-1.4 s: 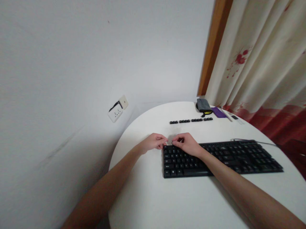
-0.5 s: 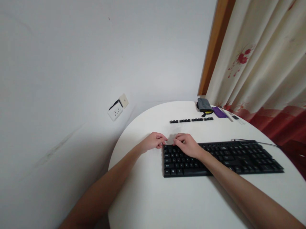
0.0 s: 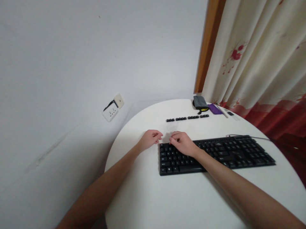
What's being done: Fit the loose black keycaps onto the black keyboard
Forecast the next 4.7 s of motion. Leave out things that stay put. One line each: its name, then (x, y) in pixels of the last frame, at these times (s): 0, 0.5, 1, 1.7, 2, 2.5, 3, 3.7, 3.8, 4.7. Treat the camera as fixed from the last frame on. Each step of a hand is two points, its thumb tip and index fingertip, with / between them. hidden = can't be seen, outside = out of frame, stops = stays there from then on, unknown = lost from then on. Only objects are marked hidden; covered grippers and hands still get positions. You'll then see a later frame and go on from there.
black keycap: (168, 121) (168, 121) (167, 120) (171, 131) (173, 142) stops
black keycap: (171, 120) (171, 120) (169, 120) (175, 131) (180, 127) (180, 127) (180, 127) (179, 127) stops
left hand: (163, 135)/(163, 138) (168, 124)/(166, 117) (170, 121)/(170, 120) (175, 133)/(175, 130) (177, 141)/(176, 142) (178, 146)/(176, 144) (178, 146)/(176, 144) (177, 143)/(176, 141) (177, 143)/(176, 140) (176, 140)/(176, 143)
right hand: (171, 139)/(173, 147) (177, 130)/(176, 139) (178, 128)/(177, 137) (176, 129)/(174, 129) (182, 125)/(178, 126) (181, 125)/(178, 126) (181, 126)/(178, 127) (181, 126)/(177, 127) (180, 126)/(177, 127) (178, 127)/(177, 129)

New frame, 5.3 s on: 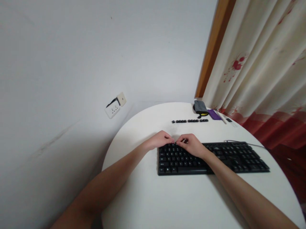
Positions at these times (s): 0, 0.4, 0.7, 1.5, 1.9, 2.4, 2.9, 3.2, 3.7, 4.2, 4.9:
black keycap: (173, 122) (173, 122) (173, 122) (173, 122) (173, 122) (173, 122) (172, 126) (176, 136) (177, 137) (181, 143) (182, 144)
black keycap: (177, 122) (177, 122) (177, 122) (177, 122) (177, 122) (177, 122) (176, 127) (181, 136) (186, 130) stops
left hand: (176, 142)/(172, 146) (176, 141)/(172, 146) (175, 141)/(171, 146) (179, 143)/(175, 145) (170, 127)/(167, 124) (178, 122)/(177, 118) (177, 130)/(176, 128) (181, 139)/(182, 136) (179, 137)/(181, 134) (183, 144)/(184, 144) (183, 147)/(185, 148)
right hand: (177, 143)/(177, 146) (178, 145)/(178, 147) (179, 145)/(179, 150) (183, 132)/(182, 139) (183, 132)/(183, 140) (183, 132)/(183, 139) (181, 132)/(181, 128) (181, 139)/(182, 136) (185, 130)/(186, 131) (186, 129)/(186, 130) (185, 130)/(183, 131)

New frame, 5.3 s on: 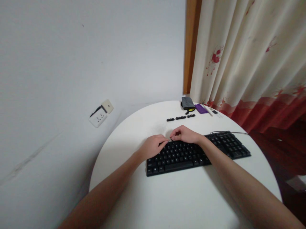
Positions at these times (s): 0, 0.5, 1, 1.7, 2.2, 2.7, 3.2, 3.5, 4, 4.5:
black keyboard: (198, 153) (198, 153) (198, 153) (198, 153) (198, 153) (196, 152) (191, 152) stops
left hand: (167, 142)/(170, 143) (167, 142)/(170, 144) (168, 144)/(169, 145) (175, 155)/(176, 141) (179, 170)/(177, 142) (179, 171)/(177, 141) (172, 170)/(174, 142) (169, 162)/(168, 138) (165, 127)/(165, 123) (170, 121)/(171, 120)
right hand: (172, 139)/(171, 139) (172, 142)/(173, 142) (172, 143)/(174, 143) (173, 130)/(175, 135) (175, 131)/(175, 136) (176, 131)/(175, 134) (176, 129)/(175, 132) (179, 126)/(177, 130) (183, 126)/(181, 129) (183, 126)/(181, 128)

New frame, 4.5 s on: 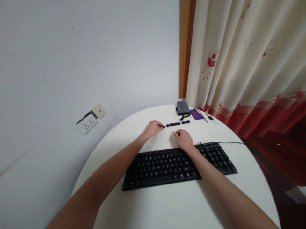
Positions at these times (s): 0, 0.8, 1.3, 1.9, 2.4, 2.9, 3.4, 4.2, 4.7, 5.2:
black keycap: (161, 126) (161, 151) (161, 152) (161, 153) (161, 152) hidden hidden hidden hidden hidden
black keycap: (164, 127) (168, 141) (167, 142) (167, 142) (163, 150) (162, 152) (162, 152) (164, 152) (165, 153) hidden
left hand: (163, 129)/(164, 127) (162, 153)/(163, 152) (162, 153)/(165, 154) (161, 155)/(164, 156) (155, 153)/(164, 152) (156, 153)/(165, 152) (156, 152)/(165, 151) (157, 155)/(167, 152) stops
right hand: (177, 134)/(175, 137) (167, 139)/(168, 140) (166, 140)/(168, 141) (166, 140)/(168, 141) (163, 149)/(163, 149) (163, 154)/(163, 152) (162, 151)/(163, 151) (165, 140)/(166, 146) stops

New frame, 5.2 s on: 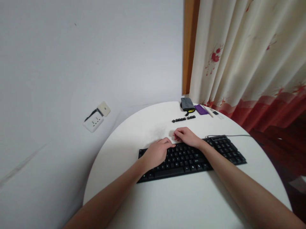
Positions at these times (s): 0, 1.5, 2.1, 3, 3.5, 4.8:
black keycap: (174, 121) (171, 125) (176, 140) (181, 142) stops
black keycap: (177, 120) (176, 125) (180, 127) (183, 141) (183, 144) (181, 143)
left hand: (165, 148)/(176, 147) (174, 127)/(175, 126) (178, 141)/(177, 139) (179, 144)/(182, 142) (181, 145)/(182, 146) (178, 143)/(181, 143)
right hand: (175, 133)/(175, 138) (178, 128)/(178, 125) (179, 126)/(179, 127) (185, 142)/(183, 143) (185, 144)/(184, 143) (202, 124)/(201, 132)

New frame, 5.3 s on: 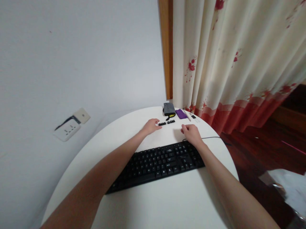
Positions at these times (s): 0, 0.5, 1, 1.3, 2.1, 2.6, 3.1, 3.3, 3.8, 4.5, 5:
black keycap: (160, 125) (159, 127) (162, 141) (163, 146) (163, 148) (163, 148) (163, 149) hidden hidden hidden hidden
black keycap: (162, 124) (162, 129) (165, 141) (166, 142) (166, 146) (165, 147) (165, 148) (165, 148) (166, 148) (166, 147) hidden
left hand: (161, 127)/(160, 122) (163, 130)/(162, 129) (166, 146)/(166, 143) (165, 148)/(165, 145) (165, 147)/(163, 149) (165, 149)/(163, 149) (165, 147)/(164, 148) (165, 149)/(165, 146) (165, 149)/(166, 147) (162, 140)/(162, 141) (167, 126)/(165, 121)
right hand: (182, 125)/(182, 133) (177, 129)/(177, 132) (165, 144)/(164, 142) (167, 143)/(167, 144) (165, 144)/(166, 146) (166, 146)/(166, 147) (166, 148)/(167, 147) (165, 147)/(166, 147) (166, 146)/(167, 145) (175, 131)/(174, 136) (186, 124)/(184, 128)

